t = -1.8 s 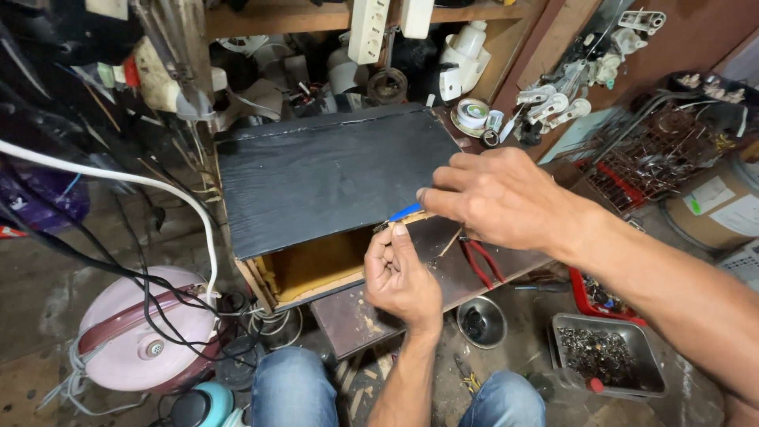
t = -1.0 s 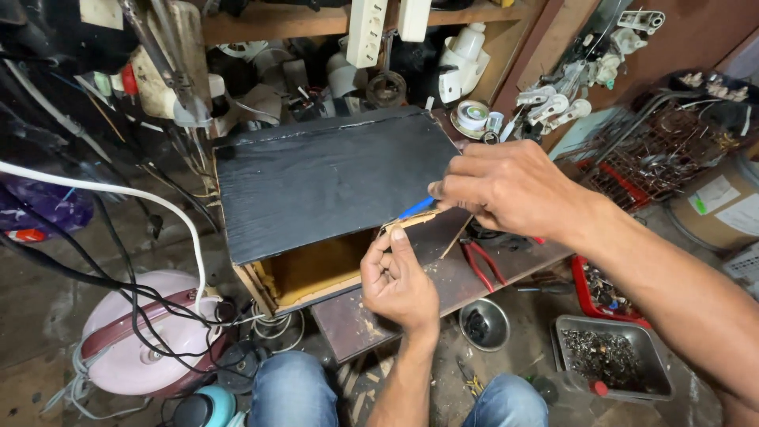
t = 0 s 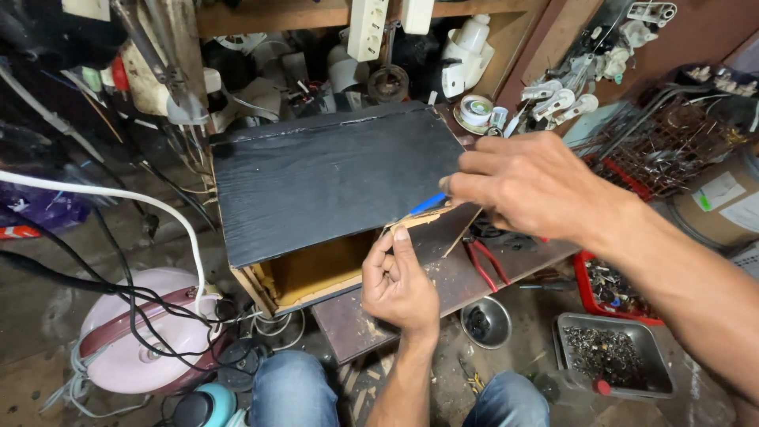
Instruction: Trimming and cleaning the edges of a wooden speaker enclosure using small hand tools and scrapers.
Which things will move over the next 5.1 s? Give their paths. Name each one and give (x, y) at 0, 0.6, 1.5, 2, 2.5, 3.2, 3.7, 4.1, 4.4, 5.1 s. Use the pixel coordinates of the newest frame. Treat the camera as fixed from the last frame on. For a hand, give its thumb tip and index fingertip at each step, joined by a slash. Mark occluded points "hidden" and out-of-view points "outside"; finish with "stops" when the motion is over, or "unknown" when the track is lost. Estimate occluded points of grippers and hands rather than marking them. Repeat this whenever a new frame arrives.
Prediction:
blue utility knife: (431, 203) (438, 205) (482, 193) (466, 201) (464, 196) (495, 190) (551, 198) (512, 231) (508, 216) (538, 194)
thin wood strip: (417, 221) (416, 221) (416, 220) (421, 225) (426, 221) (430, 228) (483, 287) hidden hidden hidden
left hand: (403, 233)/(390, 233) (401, 231)/(389, 232) (424, 229)/(409, 230) (424, 226)/(416, 225) (427, 229)/(417, 228) (432, 230)/(425, 230) (488, 283)/(487, 303) (444, 223)/(439, 210) (452, 214)/(433, 208) (451, 210)/(428, 212)
right hand: (475, 194)/(478, 202) (476, 209)/(478, 201) (501, 187)/(515, 193) (481, 199)/(498, 203) (484, 199)/(491, 194) (507, 189)/(520, 188) (550, 202)/(548, 197) (462, 221)/(475, 195) (457, 207)/(467, 194) (495, 201)/(495, 182)

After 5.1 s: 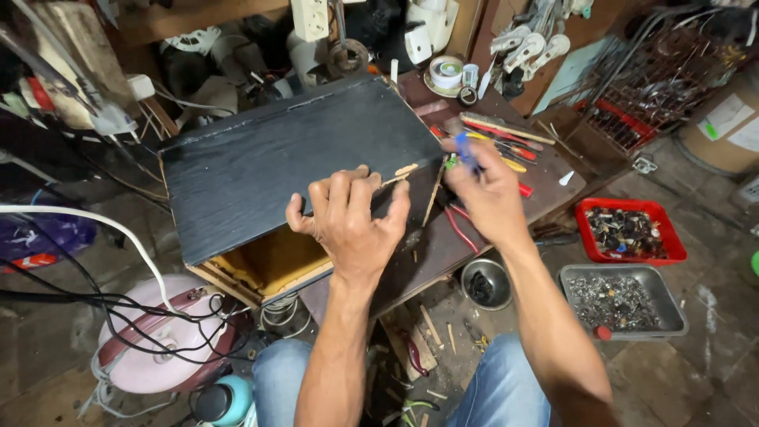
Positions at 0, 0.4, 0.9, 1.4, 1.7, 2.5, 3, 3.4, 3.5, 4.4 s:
blue utility knife: (464, 149) (463, 183) (453, 158) (458, 336) (429, 368) (433, 381) (435, 389) stops
black cloth: (482, 189) (482, 189) (482, 189) (482, 189) (482, 189) (482, 189) (482, 189) (472, 184) (473, 182) (510, 150)
left hand: (401, 180)/(377, 185) (404, 177)/(381, 189) (388, 187)/(383, 183) (404, 193)/(385, 188) (366, 226)/(366, 223) (446, 346)/(450, 328) (326, 254)/(322, 252) (324, 250)/(323, 250) (320, 254)/(319, 255) (328, 258)/(312, 242)
right hand: (444, 164)/(445, 144) (471, 202)/(458, 194) (409, 183)/(455, 154) (441, 349)/(444, 349) (421, 379)/(425, 379) (494, 313)/(492, 309) (523, 142)/(525, 142) (467, 181)/(473, 171) (478, 179)/(480, 172) (478, 183)/(479, 165)

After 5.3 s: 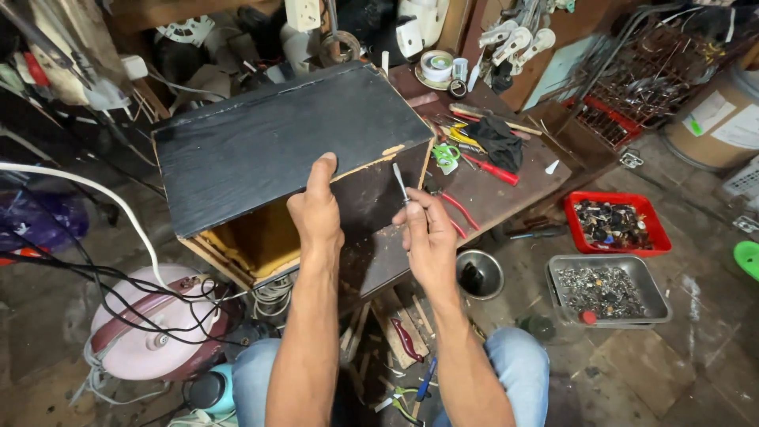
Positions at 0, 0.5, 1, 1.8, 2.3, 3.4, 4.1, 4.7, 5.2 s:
small red-handled flat screwdriver: (407, 199) (406, 193) (404, 193) (419, 184) (414, 184) stops
left hand: (338, 156)/(344, 180) (339, 159)/(342, 180) (339, 161)/(337, 182) (338, 158)/(336, 175) stops
right hand: (416, 206)/(407, 191) (415, 199)/(404, 184) (413, 196)/(401, 184) (428, 187)/(418, 180) (417, 185)/(407, 178) (411, 186)/(400, 182) (409, 192)/(400, 185) stops

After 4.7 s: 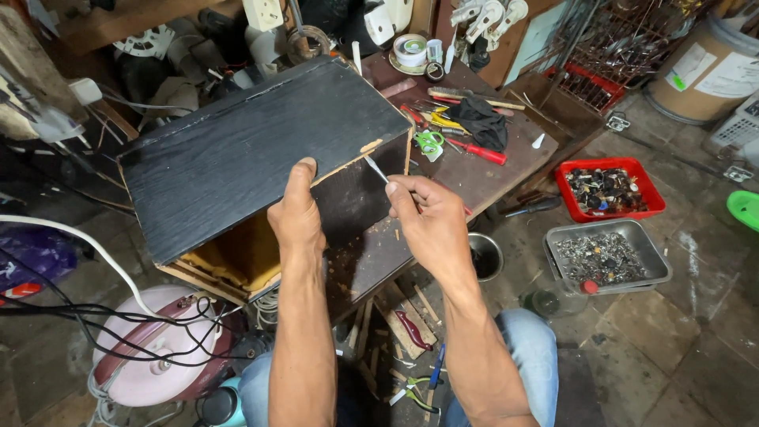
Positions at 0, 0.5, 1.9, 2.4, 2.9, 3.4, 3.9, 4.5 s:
right hand: (391, 186)/(381, 180) (394, 187)/(386, 181) (406, 185)/(394, 172) (397, 184)/(386, 172) stops

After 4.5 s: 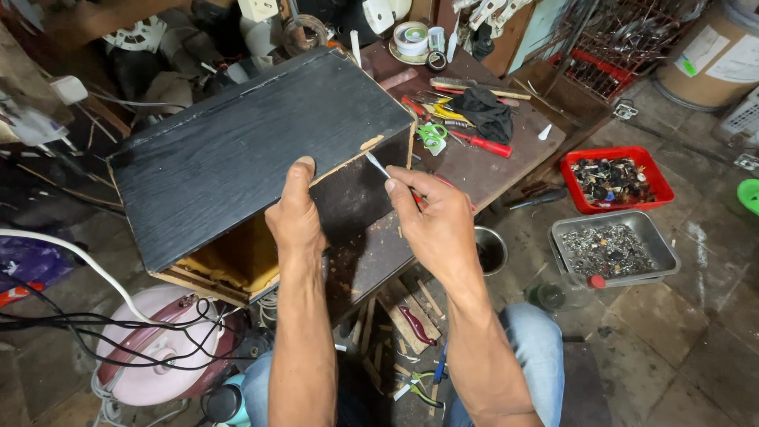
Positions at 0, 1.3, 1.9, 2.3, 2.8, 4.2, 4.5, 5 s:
small red-handled flat screwdriver: (393, 180) (342, 214) (346, 212) (353, 207) (350, 207) (448, 171) (453, 165) (460, 170)
left hand: (312, 159)/(311, 179) (308, 155)/(324, 177) (307, 157)/(321, 179) (309, 158)/(322, 178) (304, 158)/(319, 176) (317, 244)/(300, 226) (335, 254)/(318, 231) (332, 256)/(319, 232)
right hand: (393, 182)/(385, 168) (337, 217)/(327, 202) (348, 215)/(335, 203) (348, 208)/(338, 195) (347, 209)/(336, 197) (449, 180)/(452, 167) (438, 187)/(445, 179) (439, 203)/(440, 202)

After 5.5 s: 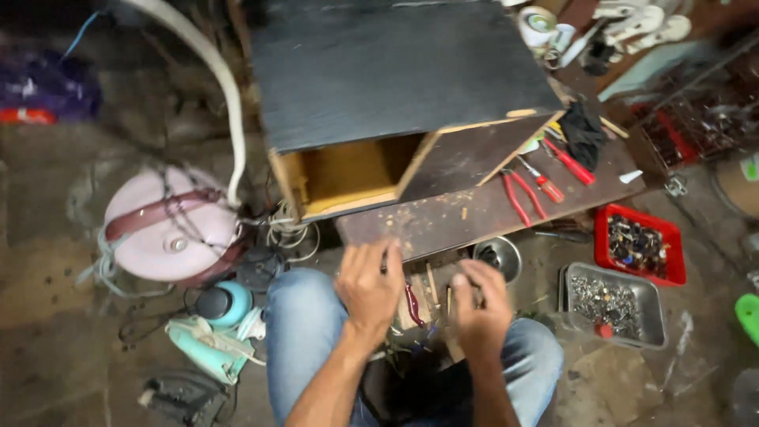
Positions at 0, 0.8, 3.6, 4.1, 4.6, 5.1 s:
black wooden speaker enclosure: (397, 101) (392, 100) (508, 100) (538, 118) (512, 120) (497, 116)
left hand: (394, 242)/(394, 242) (272, 154)/(291, 169) outside (342, 45)/outside (393, 214)/(384, 172) (380, 214)/(373, 179)
right hand: (461, 278)/(462, 266) (563, 109)/(539, 86) (495, 206)/(446, 226) (538, 194)/(550, 179) (545, 187)/(548, 181) (527, 197)/(533, 191)

